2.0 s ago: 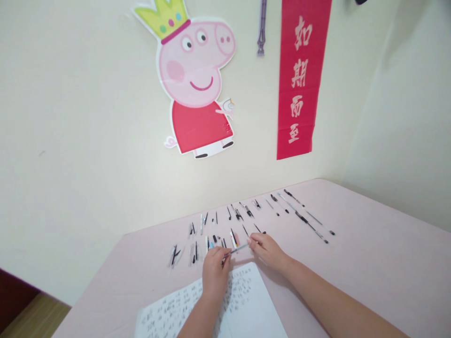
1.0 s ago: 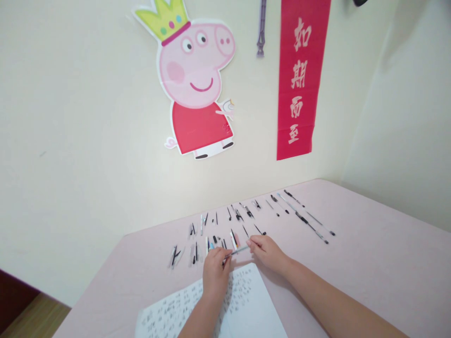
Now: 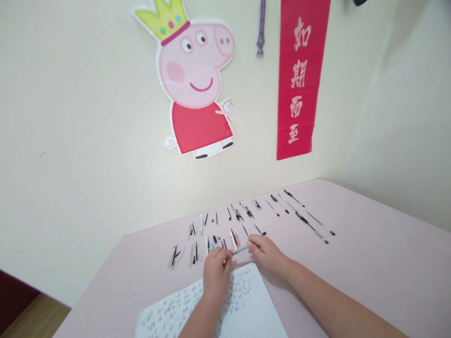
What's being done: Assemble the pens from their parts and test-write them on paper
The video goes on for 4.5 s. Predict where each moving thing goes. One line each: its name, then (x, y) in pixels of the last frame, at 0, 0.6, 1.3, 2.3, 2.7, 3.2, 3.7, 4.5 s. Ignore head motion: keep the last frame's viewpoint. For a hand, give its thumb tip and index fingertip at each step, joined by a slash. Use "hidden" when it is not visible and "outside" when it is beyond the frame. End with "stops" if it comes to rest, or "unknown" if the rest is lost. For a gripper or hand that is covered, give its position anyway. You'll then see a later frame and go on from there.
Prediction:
clear gel pen: (239, 251) (239, 251) (239, 251) (240, 253) (250, 253) (266, 248) (265, 259) (264, 260)
left hand: (229, 257)/(234, 254) (229, 257)/(234, 254) (229, 258)/(234, 255) (239, 261)/(240, 255) (234, 255)/(240, 254) (237, 271)/(244, 273) (239, 274)/(247, 277) (239, 274)/(248, 276)
right hand: (248, 244)/(252, 253) (248, 243)/(252, 255) (249, 243)/(251, 253) (249, 253)/(236, 244) (254, 245)/(246, 241) (255, 250)/(252, 259) (256, 273)/(254, 274) (257, 276)/(254, 277)

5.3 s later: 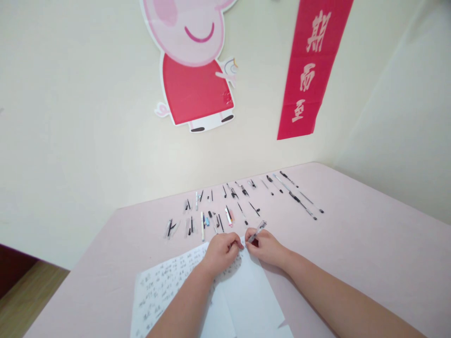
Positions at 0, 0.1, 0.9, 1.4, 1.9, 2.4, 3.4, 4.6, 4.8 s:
clear gel pen: (256, 233) (257, 233) (260, 227) (259, 228) (258, 232) (258, 232) (258, 231) (260, 241) (253, 247)
left hand: (234, 246)/(243, 249) (234, 246)/(243, 249) (234, 246)/(243, 249) (233, 246)/(242, 249) (234, 246)/(242, 249) (234, 246)/(242, 249) (234, 246)/(242, 249) (253, 251)/(254, 237) (260, 261)/(259, 244)
right hand: (249, 244)/(247, 246) (249, 244)/(247, 246) (249, 238)/(248, 240) (250, 241)/(247, 240) (251, 244)/(248, 244) (252, 245)/(249, 246) (252, 244)/(249, 245) (249, 237)/(242, 233) (251, 240)/(240, 229)

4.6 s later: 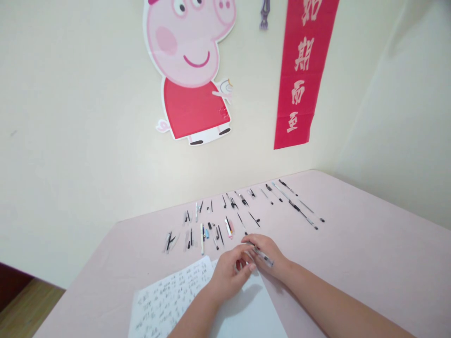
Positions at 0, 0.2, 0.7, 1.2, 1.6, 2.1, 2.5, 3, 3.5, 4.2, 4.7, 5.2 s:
clear gel pen: (260, 254) (255, 260) (249, 258) (240, 249) (237, 241) (236, 236) (238, 230) (249, 211) (284, 211) (286, 206) (286, 205) (293, 208)
left hand: (253, 265)/(253, 250) (259, 276)/(259, 258) (257, 281)/(256, 257) (244, 265)/(245, 248) (244, 267)/(248, 251) (247, 269)/(248, 252) (247, 270)/(246, 242) (244, 265)/(247, 245) (242, 262)/(247, 245) (242, 261)/(245, 244) (242, 260)/(245, 244) (243, 260)/(246, 248)
right hand: (248, 250)/(241, 246) (251, 253)/(240, 241) (250, 244)/(238, 234) (247, 244)/(241, 234) (245, 254)/(237, 235) (246, 254)/(237, 235) (248, 246)/(242, 229) (261, 224)/(257, 217) (294, 220)/(291, 217) (293, 218)/(291, 217) (293, 217)/(290, 215) (283, 216)/(280, 215)

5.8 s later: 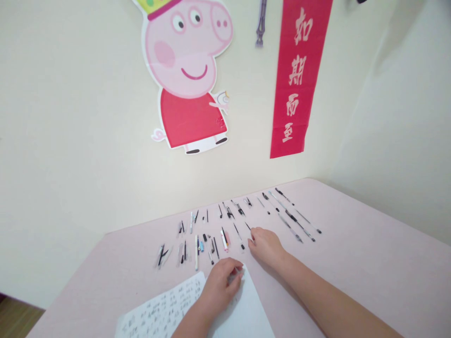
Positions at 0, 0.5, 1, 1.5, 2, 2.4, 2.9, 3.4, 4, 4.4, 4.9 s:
clear pen barrel: hidden (248, 238) (245, 243) (227, 256) (213, 249) (213, 249) (206, 249) (202, 249) (203, 248) (205, 247) (213, 249)
black ink refill: (249, 228) (249, 228) (249, 228) (249, 228) (249, 228) (251, 231) (231, 239) (232, 243) (231, 246) (230, 243) (220, 249)
left hand: (239, 275)/(244, 269) (239, 274)/(244, 270) (238, 270)/(242, 267) (226, 253)/(229, 252) (216, 246)/(216, 246) (216, 247)/(216, 245) (207, 247)/(210, 244) (203, 247)/(205, 243) (205, 247)/(208, 244) (207, 246)/(210, 243) (219, 250)/(220, 248)
right hand: (251, 238)/(253, 239) (250, 242)/(254, 242) (247, 243)/(249, 246) (235, 267)/(236, 265) (259, 239)/(260, 239) (263, 243)/(261, 242) (246, 249)/(246, 252) (248, 251)/(250, 251) (247, 252)/(250, 252) (249, 241)/(251, 242) (241, 255)/(236, 249)

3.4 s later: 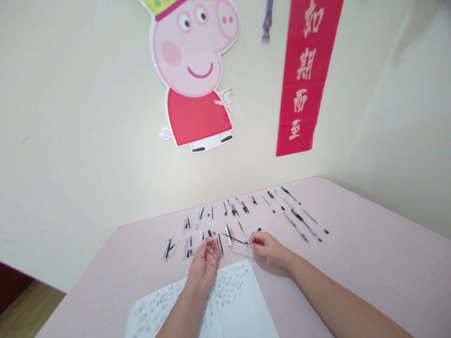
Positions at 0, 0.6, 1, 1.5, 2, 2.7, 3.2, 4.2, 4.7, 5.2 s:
clear pen barrel: (206, 244) (208, 243) (209, 243) (217, 244) stops
black ink refill: (236, 239) (234, 243) (234, 239) (224, 244) (220, 245) (218, 246) stops
small black pen end cap: (259, 229) (259, 229) (259, 229) (259, 229) (259, 229) (259, 229) (259, 229) (242, 242) (239, 245) (238, 245)
left hand: (208, 242)/(210, 239) (210, 242)/(212, 239) (212, 241)/(214, 239) (223, 245)/(224, 243) (225, 247)/(227, 245) (223, 247)/(225, 244) (220, 245)/(222, 242) (221, 246)/(222, 242) stops
right hand: (251, 248)/(253, 248) (251, 249)/(253, 249) (252, 238)/(255, 239) (245, 251)/(239, 245) (238, 252)/(234, 245) (242, 247)/(239, 241) (263, 230)/(255, 227) (242, 244)/(243, 243) (238, 247)/(240, 246) (238, 248)/(239, 247)

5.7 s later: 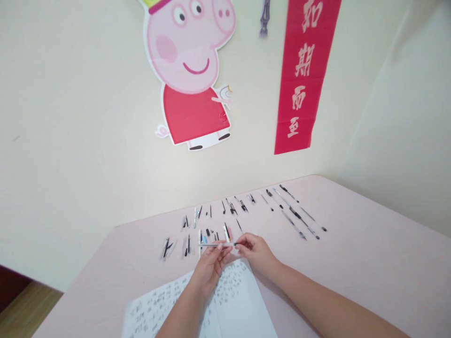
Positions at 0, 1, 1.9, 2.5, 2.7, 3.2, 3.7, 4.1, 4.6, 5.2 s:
right hand: (237, 247)/(237, 247) (235, 239)/(238, 251) (232, 239)/(236, 252) (233, 241)/(232, 243) (233, 241)/(232, 245) (233, 239)/(237, 252) (232, 242)/(232, 246) (234, 238)/(236, 250) (232, 240)/(237, 253) (232, 241)/(235, 251)

